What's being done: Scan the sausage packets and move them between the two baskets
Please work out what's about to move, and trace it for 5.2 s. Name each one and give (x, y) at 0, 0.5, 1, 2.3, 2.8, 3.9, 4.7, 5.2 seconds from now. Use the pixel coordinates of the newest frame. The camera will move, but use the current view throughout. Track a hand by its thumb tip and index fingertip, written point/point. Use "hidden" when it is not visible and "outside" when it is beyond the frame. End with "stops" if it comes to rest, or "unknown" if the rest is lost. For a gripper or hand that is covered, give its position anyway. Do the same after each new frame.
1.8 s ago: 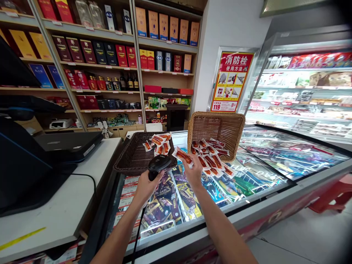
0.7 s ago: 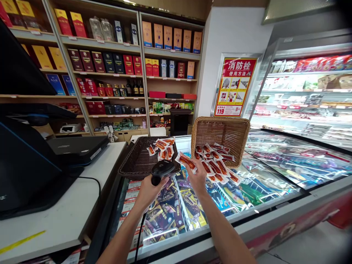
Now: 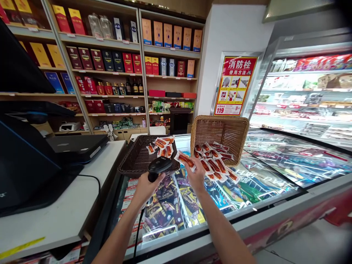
black handheld barcode scanner: (158, 166) (159, 168) (157, 164) (144, 164) (152, 164) (160, 167) (156, 164) (142, 163)
sausage packet: (185, 160) (183, 161) (198, 154) hidden hidden hidden hidden hidden
sausage packet: hidden hidden hidden (165, 151) (181, 157) (183, 158) (218, 163) hidden
left hand: (167, 176)/(157, 183) (166, 177)/(157, 183) (166, 172)/(156, 181) (151, 167)/(148, 174) (159, 170)/(154, 178) (167, 174)/(158, 184) (161, 168)/(154, 178) (150, 166)/(146, 176)
right hand: (186, 162)/(186, 161) (183, 163)/(183, 160) (199, 157)/(200, 154) (165, 154)/(165, 149) (183, 160)/(183, 158) (185, 162)/(184, 158) (215, 163)/(217, 159) (165, 153)/(168, 151)

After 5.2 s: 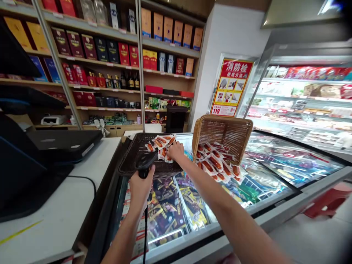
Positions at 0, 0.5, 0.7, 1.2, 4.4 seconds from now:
black handheld barcode scanner: (146, 163) (149, 164) (151, 163) (164, 166) (164, 165)
sausage packet: hidden (164, 145) (175, 147) (190, 156) (191, 154)
left hand: (155, 166)/(150, 176) (157, 167)/(153, 177) (160, 167)/(154, 177) (174, 173)/(164, 182) (173, 174)/(164, 184)
right hand: (167, 152)/(170, 149) (166, 154)/(162, 147) (175, 151)/(173, 145) (193, 161)/(191, 156) (190, 156)/(192, 152)

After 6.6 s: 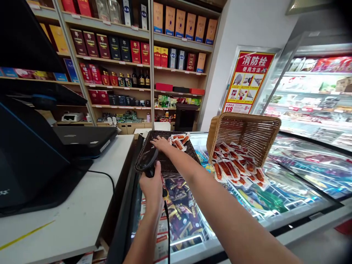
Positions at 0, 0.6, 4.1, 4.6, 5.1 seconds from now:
black handheld barcode scanner: (149, 163) (156, 159) (170, 162) (184, 168) (185, 167)
sausage packet: hidden hidden (199, 156) (207, 159) (207, 159)
left hand: (158, 162)/(157, 171) (167, 161)/(161, 171) (180, 169)/(173, 175) (193, 176)/(181, 184) unknown
right hand: (157, 147)/(151, 144) (177, 140)/(183, 138) (203, 161)/(202, 157) (211, 161)/(208, 158) (211, 160)/(209, 158)

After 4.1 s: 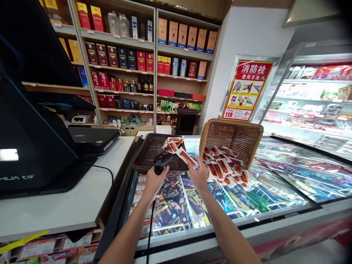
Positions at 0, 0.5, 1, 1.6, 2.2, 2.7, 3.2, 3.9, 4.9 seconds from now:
black handheld barcode scanner: (162, 161) (173, 167) (173, 165) (173, 164) (163, 162) (159, 162) (158, 161) (170, 164) (178, 167)
sausage packet: (187, 158) (194, 160) (194, 160) (197, 159) (215, 162) hidden hidden hidden hidden
sausage packet: hidden hidden hidden hidden hidden hidden (171, 142) (201, 158) (202, 161)
left hand: (169, 167)/(164, 173) (179, 174)/(169, 180) unknown
right hand: (189, 161)/(190, 159) (197, 162)/(196, 159) (197, 162)/(196, 160) (201, 160)/(200, 157) (216, 164)/(216, 159) (172, 150)/(173, 146) (172, 144)/(171, 139) (203, 163)/(205, 159) (202, 163)/(202, 160)

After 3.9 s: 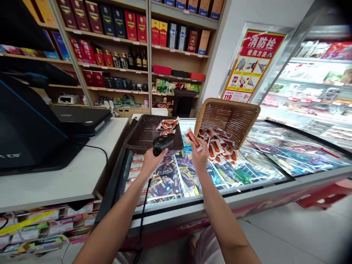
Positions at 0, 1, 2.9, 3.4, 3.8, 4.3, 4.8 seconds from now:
black handheld barcode scanner: (162, 144) (169, 147) (148, 140) (154, 141) (163, 144) stops
sausage packet: hidden hidden (163, 128) (182, 133) (187, 135) (186, 136) (230, 143)
left hand: (168, 150)/(161, 158) (176, 154)/(166, 162) (156, 143)/(152, 152) (163, 145)/(157, 154) (172, 150)/(163, 158) (173, 152)/(165, 160) (172, 150)/(162, 161)
right hand: (194, 143)/(196, 140) (194, 143)/(194, 140) (161, 137)/(161, 134) (185, 132)/(186, 133) (191, 135)/(190, 136) (189, 136)/(189, 137) (229, 140)/(230, 139)

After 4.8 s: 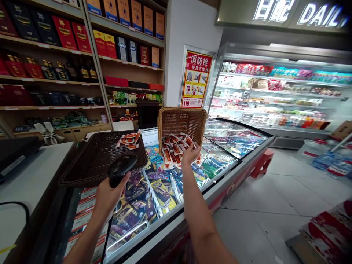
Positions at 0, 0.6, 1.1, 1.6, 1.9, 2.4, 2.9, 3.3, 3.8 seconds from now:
black handheld barcode scanner: (120, 169) (106, 171) (100, 177) (97, 170) (104, 167) (116, 167) (126, 170) (129, 171) (129, 172)
sausage packet: hidden hidden (123, 147) (130, 140) (146, 156) (159, 162) (157, 153) stops
left hand: (131, 173)/(121, 191) (115, 172)/(114, 184) (105, 176)/(109, 179) (109, 170)/(107, 182) (117, 169)/(112, 182) (129, 170)/(122, 182) (135, 175)/(128, 188) stops
right hand: (190, 144)/(191, 143) (145, 144)/(143, 143) (107, 150)/(112, 152) (133, 143)/(140, 144) (152, 151)/(158, 152) (161, 152)/(161, 154) (163, 149)/(163, 151) (169, 151)/(168, 154) (168, 153)/(168, 155)

